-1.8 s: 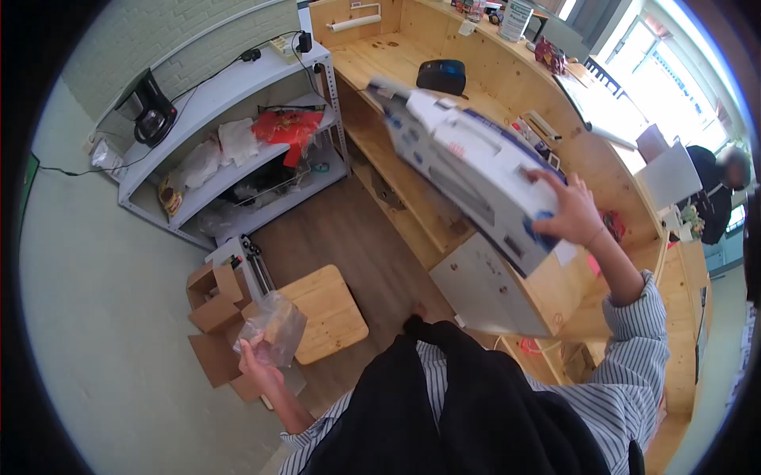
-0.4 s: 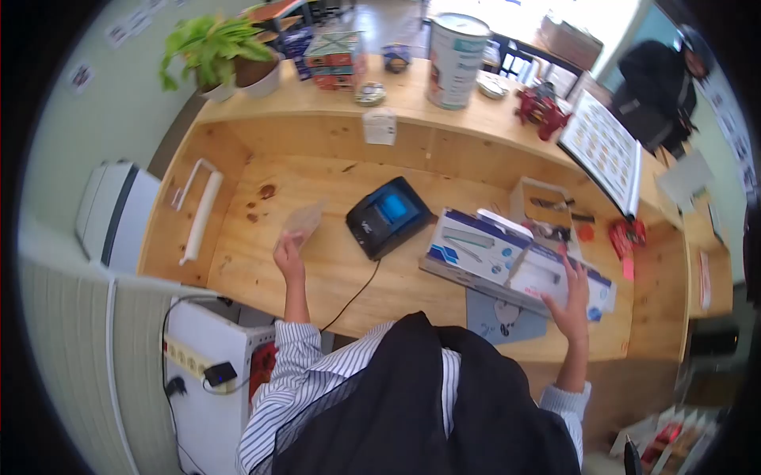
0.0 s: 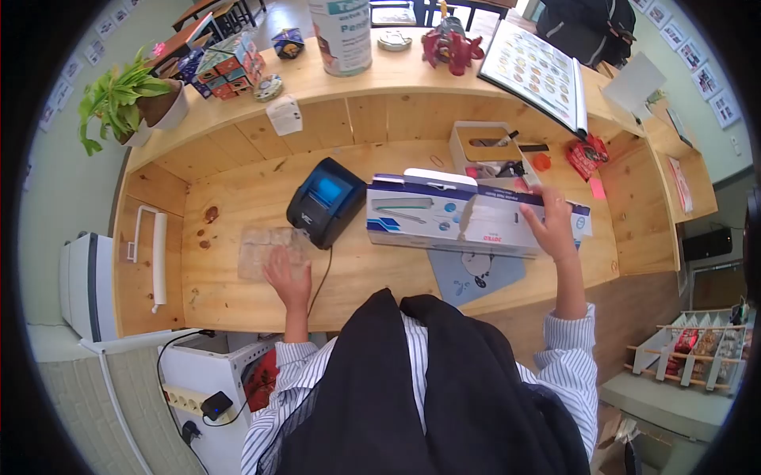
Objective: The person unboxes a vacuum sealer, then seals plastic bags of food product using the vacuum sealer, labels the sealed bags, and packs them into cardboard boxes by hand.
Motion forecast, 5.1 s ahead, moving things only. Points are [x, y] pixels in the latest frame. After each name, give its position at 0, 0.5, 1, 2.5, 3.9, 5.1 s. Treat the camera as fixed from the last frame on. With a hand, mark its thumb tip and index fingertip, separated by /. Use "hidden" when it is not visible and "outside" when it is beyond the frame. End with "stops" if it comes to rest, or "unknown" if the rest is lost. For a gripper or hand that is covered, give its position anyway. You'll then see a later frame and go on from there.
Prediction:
white and blue cardboard sealer box: [473, 216] [480, 238] [476, 221] [473, 223] [503, 199] [493, 207]
white and teal sealer with cord: hidden [452, 227] [452, 227] [467, 214] [648, 207] [329, 374]
left hand: [310, 261]/[296, 251] [490, 281]/[498, 254] [481, 271]/[490, 245] [445, 238]/[395, 219] [502, 215]/[494, 185] [332, 427]/[341, 395]
right hand: [520, 211]/[527, 193] [521, 252]/[514, 243] [518, 191]/[527, 176] [549, 234]/[538, 211] unknown

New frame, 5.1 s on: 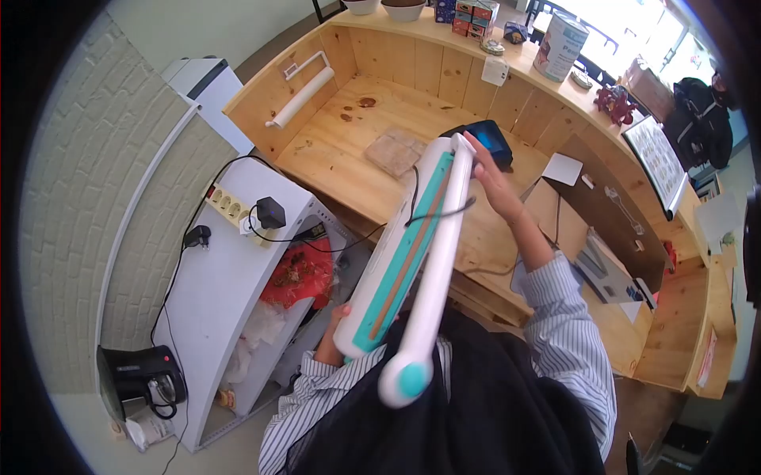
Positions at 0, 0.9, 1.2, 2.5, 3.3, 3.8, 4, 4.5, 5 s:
white and teal sealer with cord: [414, 249] [477, 235] [484, 236] [482, 246] [488, 236] [475, 252] [473, 260] [472, 267] [487, 272]
left hand: [361, 310]/[385, 293] [485, 283]/[482, 278] [505, 275]/[506, 271] [396, 179]/[403, 177] [422, 163]/[440, 170] [421, 214]/[431, 209] [416, 228]/[429, 216] [424, 250]/[434, 230] [412, 220]/[421, 217]
right hand: [475, 166]/[469, 137] [465, 201]/[455, 161] [466, 206]/[450, 173] [421, 106]/[411, 104] [486, 91]/[475, 87] [498, 72]/[490, 65] [502, 72]/[495, 65] [444, 173]/[437, 170] [555, 52]/[554, 38]

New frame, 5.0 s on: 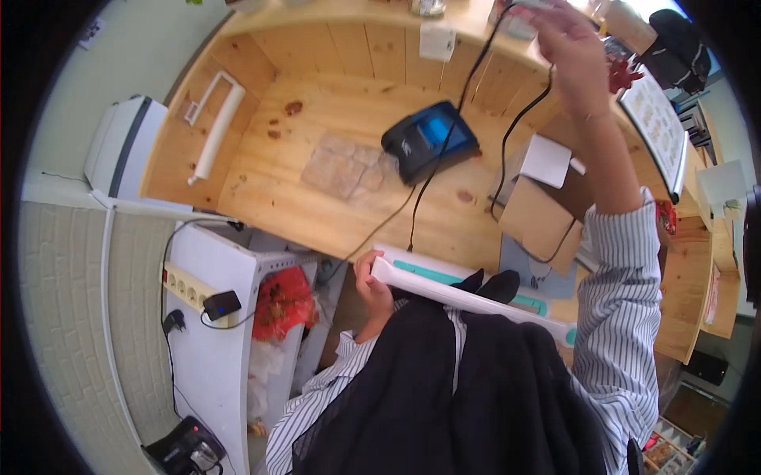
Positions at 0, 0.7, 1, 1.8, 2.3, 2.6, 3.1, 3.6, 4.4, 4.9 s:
white and teal sealer with cord: [466, 297] [489, 269] stops
left hand: [365, 278]/[378, 256] [307, 291]/[340, 282] [215, 254]/[235, 272] [379, 189]/[329, 165] [249, 336]/[213, 340] [192, 365]/[171, 376] [253, 399]/[242, 398] [233, 387]/[227, 384] [362, 219]/[365, 201] [391, 170]/[390, 149]
right hand: [531, 16]/outside [490, 119]/[494, 106] [631, 107]/[632, 115] outside [218, 381]/[192, 377] [151, 314]/[149, 310] [188, 321]/[189, 315] [204, 321]/[199, 314] [599, 349]/[601, 343] [556, 290]/[557, 283]

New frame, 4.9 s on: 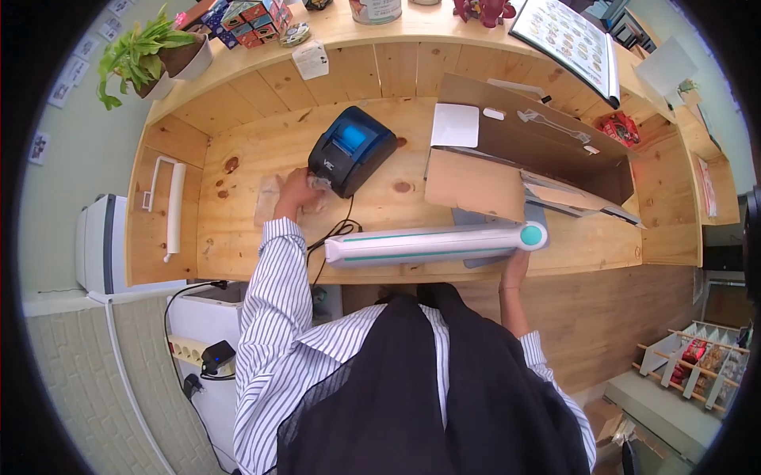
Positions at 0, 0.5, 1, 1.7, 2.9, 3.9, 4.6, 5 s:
clear plastic bag of food pieces: [285, 198] [266, 209] [249, 196] [402, 333] [425, 291] [426, 299] [429, 291] [430, 288]
left hand: [325, 189]/[319, 170] [273, 186]/[264, 185] [183, 215]/[195, 210] [364, 390]/[369, 337] [414, 267]/[416, 262] [418, 259]/[422, 256] stops
right hand: [525, 242]/[526, 235] [543, 312]/[523, 292] [421, 301]/[413, 288] [429, 376]/[419, 361] [450, 249]/[447, 247] [428, 268]/[431, 253] [457, 274]/[461, 260] [455, 223]/[457, 214]

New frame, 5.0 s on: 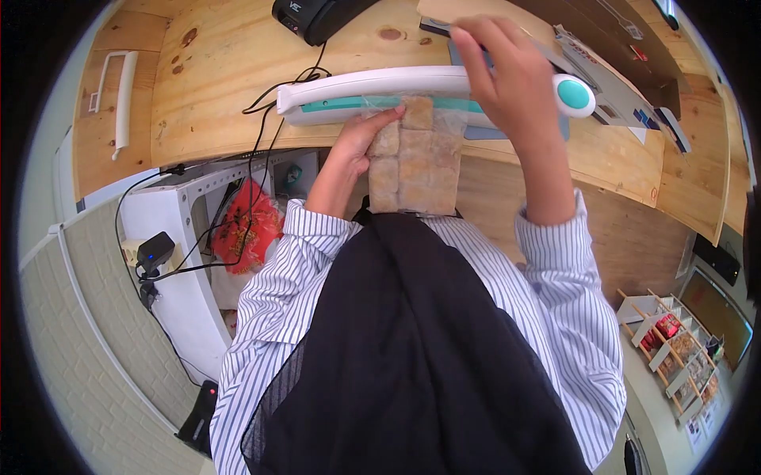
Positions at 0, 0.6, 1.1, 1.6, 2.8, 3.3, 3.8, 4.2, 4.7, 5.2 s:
clear plastic bag of food pieces: [415, 157] [414, 159] [410, 149] [419, 151] [384, 158] [385, 156] [386, 154] [382, 156] [398, 145] [422, 176]
white and teal sealer with cord: [428, 93] [405, 98] [397, 91] [407, 88] [444, 99] [442, 99] [440, 97] [439, 97] [425, 89] [425, 89]
left hand: [402, 109]/[405, 110] [399, 108]/[400, 111] [400, 109]/[398, 110] [402, 118]/[395, 116] [375, 112]/[374, 119] unknown
right hand: [463, 37]/[465, 33] [466, 32]/[464, 52] [451, 54]/[463, 67] [449, 58]/[459, 65] [460, 63]/[467, 67] [463, 64]/[468, 70] [465, 64]/[468, 70] [465, 65]/[471, 70] [490, 149]/[502, 143] [475, 160]/[466, 153]

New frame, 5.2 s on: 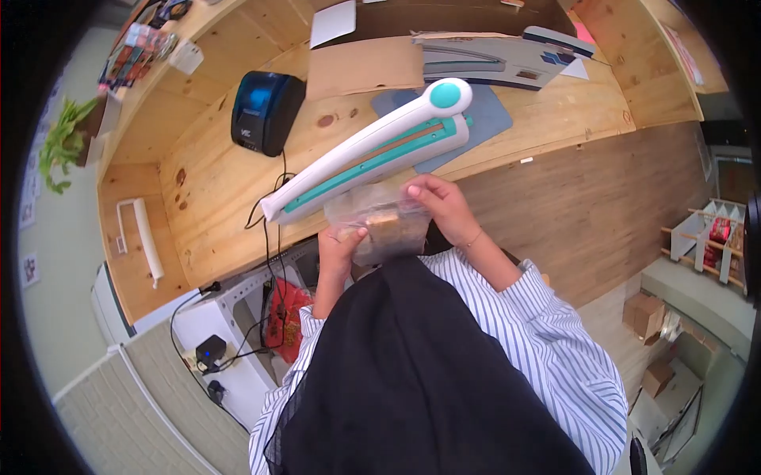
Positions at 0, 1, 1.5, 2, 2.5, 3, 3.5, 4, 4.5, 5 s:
clear plastic bag of food pieces: [380, 226] [347, 302] [344, 280] [349, 250] [346, 236] [339, 221] [343, 211] [350, 209] [361, 206] [352, 211]
left hand: [361, 229]/[361, 222] [323, 343]/[304, 296] [302, 318]/[266, 264] [301, 279]/[288, 253] [295, 255]/[285, 243] [278, 225]/[284, 218] [290, 217]/[289, 207] [287, 233]/[292, 223] [292, 235]/[289, 233] [278, 254]/[276, 245]
right hand: [408, 194]/[402, 192] [389, 305]/[382, 278] [403, 266]/[393, 251] [403, 230]/[392, 223] [402, 207]/[386, 202] [395, 194]/[378, 192] [397, 186]/[382, 182] [415, 181]/[401, 182] [426, 172]/[411, 174] [417, 177]/[405, 183]

